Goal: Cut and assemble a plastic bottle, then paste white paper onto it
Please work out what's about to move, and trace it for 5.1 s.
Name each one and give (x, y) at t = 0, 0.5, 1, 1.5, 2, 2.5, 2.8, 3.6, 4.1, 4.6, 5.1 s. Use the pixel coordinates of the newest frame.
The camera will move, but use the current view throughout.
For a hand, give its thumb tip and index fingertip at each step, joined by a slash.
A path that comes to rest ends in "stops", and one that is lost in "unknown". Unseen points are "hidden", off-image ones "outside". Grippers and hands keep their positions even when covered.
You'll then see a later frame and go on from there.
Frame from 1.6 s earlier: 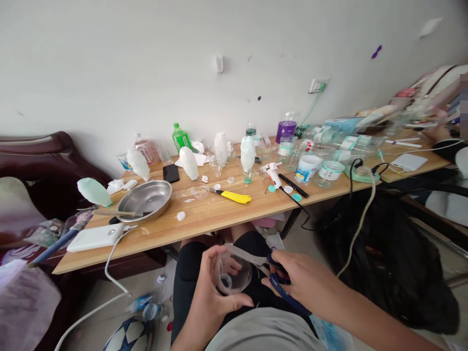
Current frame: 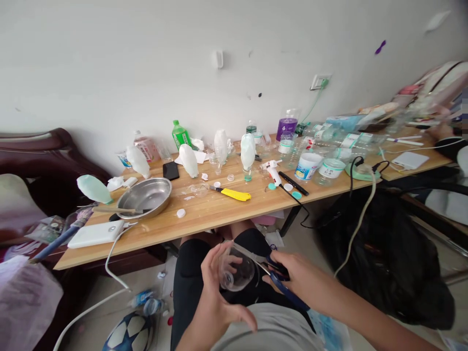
short clear bottle top: (235, 269) (235, 262) (233, 266) (239, 270) (243, 277) (239, 283) (231, 268) (235, 271) (234, 277) (238, 280) (244, 286)
left hand: (255, 319)/(218, 247) (252, 270)/(222, 243) (243, 268)/(227, 245) (254, 286)/(238, 252) (261, 302)/(247, 271) (245, 326)/(249, 268) (222, 274)/(231, 252) (249, 285)/(233, 253) (248, 289)/(232, 255) (255, 300)/(242, 261) (258, 318)/(249, 270)
right hand: (267, 279)/(279, 279) (278, 276)/(276, 269) (283, 276)/(282, 271) (281, 277)/(284, 273) (281, 282)/(283, 275) (278, 284)/(282, 277) (284, 279)/(284, 275) (287, 280)/(288, 273) (288, 284)/(287, 277) (285, 283)/(284, 278) (284, 289)/(282, 282)

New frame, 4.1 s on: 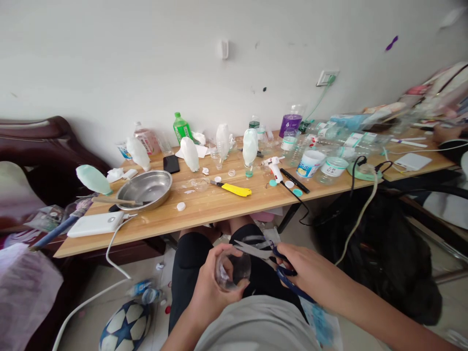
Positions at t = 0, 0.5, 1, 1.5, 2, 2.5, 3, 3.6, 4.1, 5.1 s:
blue-handled scissors: (273, 257) (273, 260) (271, 266) (270, 258) (268, 260) (271, 258) (271, 259) (295, 249) (271, 268) (258, 190)
short clear bottle top: (233, 269) (237, 272) (243, 278) (233, 258) (236, 258) (234, 261) (234, 263) (232, 258) (214, 246) (197, 222)
left hand: (246, 281)/(232, 248) (253, 292)/(241, 255) (256, 309)/(248, 263) (233, 272)/(225, 241) (245, 263)/(226, 240) (244, 269)/(228, 241) (246, 273)/(230, 244) (245, 274)/(230, 240) (225, 254)/(205, 226) (201, 222)/(194, 215)
right hand: (285, 277)/(285, 271) (282, 277)/(282, 272) (281, 283)/(280, 276) (281, 277)/(281, 272) (275, 276)/(275, 271) (280, 275)/(279, 270) (281, 276)/(279, 273) (284, 255)/(293, 258) (267, 282)/(270, 277) (261, 192)/(264, 191)

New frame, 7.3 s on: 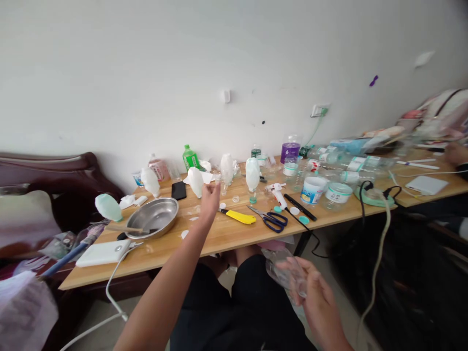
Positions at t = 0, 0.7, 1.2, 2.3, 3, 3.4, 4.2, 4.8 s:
short clear bottle top: (286, 274) (290, 258) (263, 275) (250, 280) (245, 274) (247, 274) (241, 278) (235, 292)
long ribbed clear bottle section: (217, 185) (233, 165) (222, 285) (219, 292) (224, 337) (236, 329) (242, 342) (245, 331)
left hand: (217, 182)/(218, 189) (239, 172)/(226, 156) (241, 305)/(239, 250) (236, 305)/(229, 262) (234, 295)/(244, 288) (234, 291)/(246, 292) (228, 290)/(248, 289) (243, 309)/(242, 287)
right hand: (309, 268)/(290, 260) (312, 255)/(300, 249) (273, 267)/(266, 259) (257, 271)/(252, 253) (237, 290)/(233, 259) (237, 283)/(236, 264) (243, 314)/(243, 258) (240, 336)/(231, 283)

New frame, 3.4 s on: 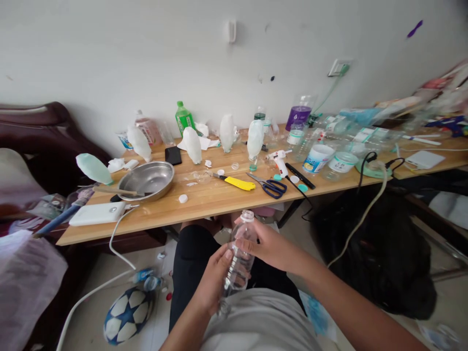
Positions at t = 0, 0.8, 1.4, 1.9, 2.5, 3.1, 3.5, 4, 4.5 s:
short clear bottle top: (245, 234) (238, 238) (233, 249) (222, 247) (218, 248) (217, 245) (220, 247) (223, 249) (236, 248)
long ribbed clear bottle section: (234, 278) (240, 287) (243, 279) (234, 288) (231, 290) (229, 290) (231, 291) (230, 293) (235, 288)
left hand: (232, 248)/(242, 248) (226, 248)/(244, 246) (241, 262)/(238, 245) (218, 256)/(228, 244) (229, 265)/(224, 246) (216, 260)/(217, 242) (223, 262)/(216, 250) (226, 267)/(216, 251) (240, 274)/(234, 253)
right hand: (237, 242)/(234, 225) (241, 266)/(241, 221) (237, 283)/(229, 242) (244, 272)/(231, 239) (233, 279)/(222, 244) (232, 263)/(222, 241) (236, 266)/(228, 240) (240, 256)/(230, 236) (237, 241)/(233, 221)

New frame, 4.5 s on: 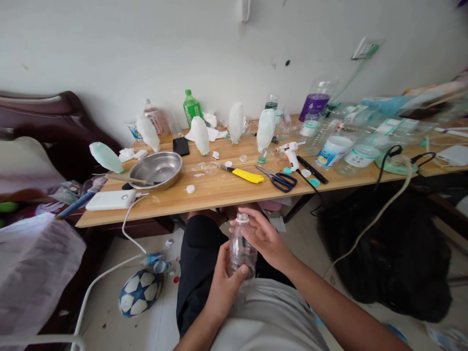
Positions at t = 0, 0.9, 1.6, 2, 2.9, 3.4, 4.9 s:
short clear bottle top: (243, 239) (241, 237) (253, 245) (256, 248) (251, 247) (247, 243) (280, 197)
long ribbed clear bottle section: (240, 276) (217, 252) (219, 251) (223, 254) (236, 270) (234, 279) (202, 168)
left hand: (246, 263)/(240, 244) (234, 263)/(223, 226) (234, 267)/(230, 230) (235, 267)/(235, 233) (253, 278)/(246, 247) (245, 257)/(245, 243) (211, 167)/(194, 154)
right hand: (244, 232)/(240, 212) (256, 240)/(253, 216) (266, 240)/(247, 231) (263, 241)/(246, 232) (250, 215)/(256, 235) (244, 211)/(252, 227) (280, 214)/(282, 198)

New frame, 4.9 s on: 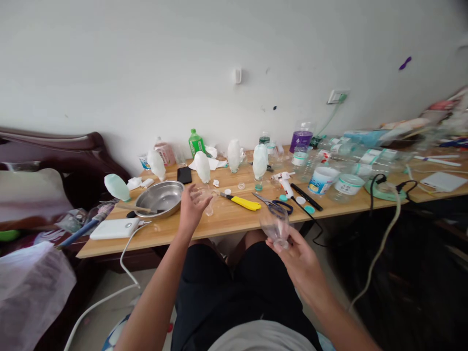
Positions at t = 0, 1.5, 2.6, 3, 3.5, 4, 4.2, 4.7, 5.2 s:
blue-handled scissors: (275, 206) (275, 206) (271, 202) (267, 254) (258, 279) (261, 296) (261, 296) (263, 298) (265, 309)
short clear bottle top: (275, 225) (214, 256) (202, 257) (206, 258) (211, 265) (219, 277) (220, 280) (221, 275) (232, 285)
left hand: (212, 196)/(197, 184) (217, 261)/(215, 232) (199, 255)/(206, 238) (204, 261)/(206, 241) (212, 272)/(212, 245) (229, 295)/(222, 256) (232, 298)/(227, 260) (232, 285)/(229, 263) (246, 306)/(235, 267)
right hand: (276, 243)/(277, 227) (245, 203)/(249, 201) (283, 204)/(281, 198) (271, 255)/(274, 249) (270, 287)/(265, 274) (277, 308)/(274, 298) (279, 310)/(278, 305) (275, 308)/(285, 314) (276, 325)/(280, 326)

